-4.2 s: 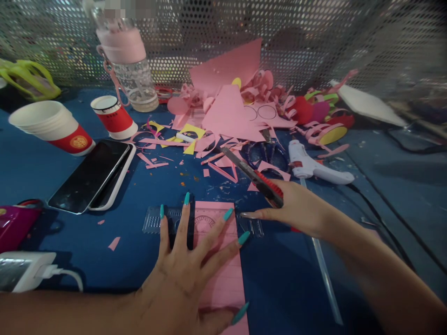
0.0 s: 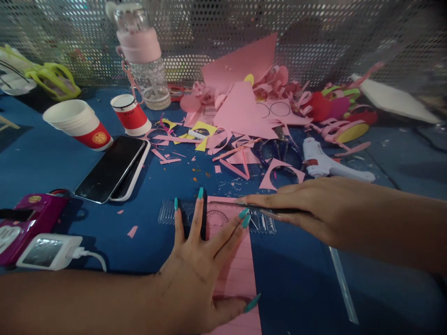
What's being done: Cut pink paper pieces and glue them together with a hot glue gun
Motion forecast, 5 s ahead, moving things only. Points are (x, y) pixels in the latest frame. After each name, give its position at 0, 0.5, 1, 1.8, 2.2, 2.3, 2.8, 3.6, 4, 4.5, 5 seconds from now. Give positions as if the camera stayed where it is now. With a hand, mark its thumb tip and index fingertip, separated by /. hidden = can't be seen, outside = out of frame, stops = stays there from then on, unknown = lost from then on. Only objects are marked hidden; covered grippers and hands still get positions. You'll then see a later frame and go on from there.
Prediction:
red and black utility knife: hidden hidden (295, 213) (321, 219) (343, 220) (324, 210) (238, 169) (231, 171) (238, 170) (243, 172) (252, 165)
clear plastic stencil ruler: hidden (217, 217) (217, 216) (217, 217) (216, 218) (215, 219) (215, 222) (214, 224) (215, 224) (215, 223) (218, 226)
long lined pink paper: hidden (236, 270) (235, 271) (236, 271) (234, 278) (234, 280) (234, 282) (234, 281) (235, 283) (234, 282) (229, 287)
narrow pink paper strip: hidden hidden hidden (230, 201) (230, 201) (230, 201) (226, 201) (229, 195) (230, 194) (231, 194) (236, 187)

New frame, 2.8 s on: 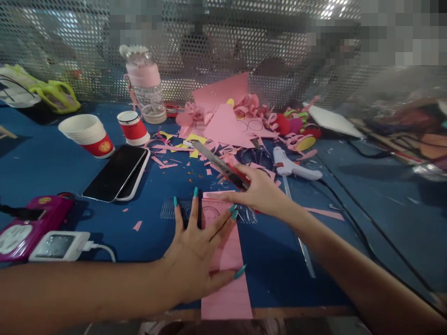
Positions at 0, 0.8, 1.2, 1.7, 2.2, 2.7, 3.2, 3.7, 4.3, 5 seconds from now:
red and black utility knife: (225, 168) (220, 171) (225, 170) (229, 172) (235, 165) (231, 169) stops
narrow pink paper strip: (217, 195) (219, 192) (219, 191) (221, 191) (224, 184) (222, 188) (222, 189) (222, 187) (219, 188) (219, 189)
left hand: (240, 273)/(239, 218) (241, 273)/(238, 219) (241, 272)/(238, 218) (239, 271)/(239, 219) (230, 220)/(208, 184) (213, 200)/(204, 179) stops
right hand: (217, 194)/(225, 178) (218, 198)/(222, 186) (218, 196)/(225, 185) (219, 194)/(226, 186) (226, 191)/(230, 179) (223, 197)/(224, 179) (220, 195)/(224, 186) (221, 194)/(223, 185) (221, 197)/(218, 188) (220, 196)/(216, 187)

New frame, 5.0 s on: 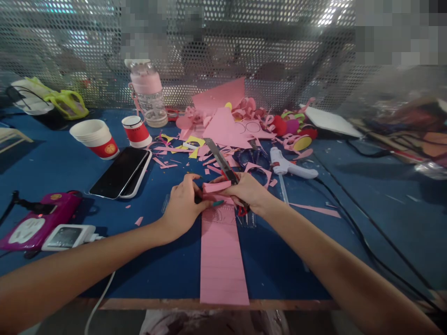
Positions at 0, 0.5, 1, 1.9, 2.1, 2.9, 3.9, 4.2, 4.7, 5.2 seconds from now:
red and black utility knife: (226, 168) (227, 167) (234, 167) (237, 168) (235, 166) (233, 160) (235, 160) (235, 175) (235, 176) (245, 167)
narrow pink paper strip: (217, 187) (217, 186) (223, 182) (224, 185) (225, 184) (223, 178) hidden hidden hidden hidden
left hand: (210, 200)/(201, 180) (211, 200)/(202, 180) (211, 200)/(201, 180) (213, 201)/(202, 179) (213, 200)/(202, 178) (217, 201)/(203, 165) (236, 257)/(234, 218) (243, 299)/(238, 232) (244, 286)/(239, 222) (238, 294)/(256, 239)
right hand: (217, 193)/(213, 185) (215, 191)/(216, 183) (221, 189)/(228, 180) (223, 190)/(228, 182) (223, 190)/(227, 181) (223, 184)/(228, 175) (232, 174)/(237, 177) (230, 186)/(233, 186) (230, 190)/(232, 189) (237, 179)/(240, 182)

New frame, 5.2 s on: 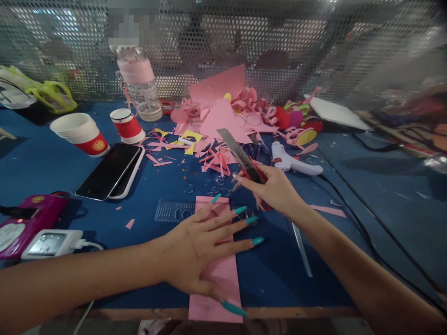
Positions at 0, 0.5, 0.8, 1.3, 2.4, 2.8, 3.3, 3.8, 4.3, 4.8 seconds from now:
red and black utility knife: (244, 164) (250, 159) (249, 159) (251, 158) (254, 157) stops
long lined pink paper: (216, 260) (217, 255) (217, 252) (219, 253) (219, 248) stops
left hand: (235, 306)/(256, 243) (230, 299)/(245, 228) (232, 294)/(245, 227) (236, 300)/(241, 230) (231, 282)/(233, 220) (231, 279)/(232, 220) (228, 273)/(232, 219) stops
right hand: (235, 177)/(239, 180) (238, 169)/(245, 179) (238, 168)/(245, 178) (240, 167)/(247, 178) (242, 165)/(251, 178) stops

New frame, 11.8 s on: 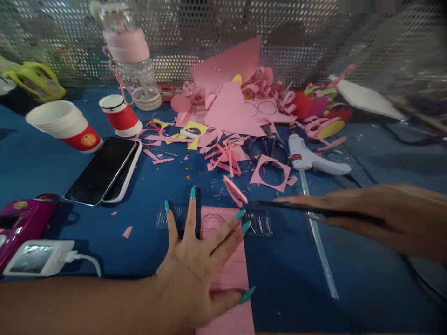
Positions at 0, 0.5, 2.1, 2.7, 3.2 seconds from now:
red and black utility knife: (318, 211) (251, 170) hidden (262, 153) (256, 160)
long lined pink paper: (227, 274) (225, 278) (224, 264) stops
right hand: (321, 211)/(297, 188) (244, 199)/(238, 147) unknown

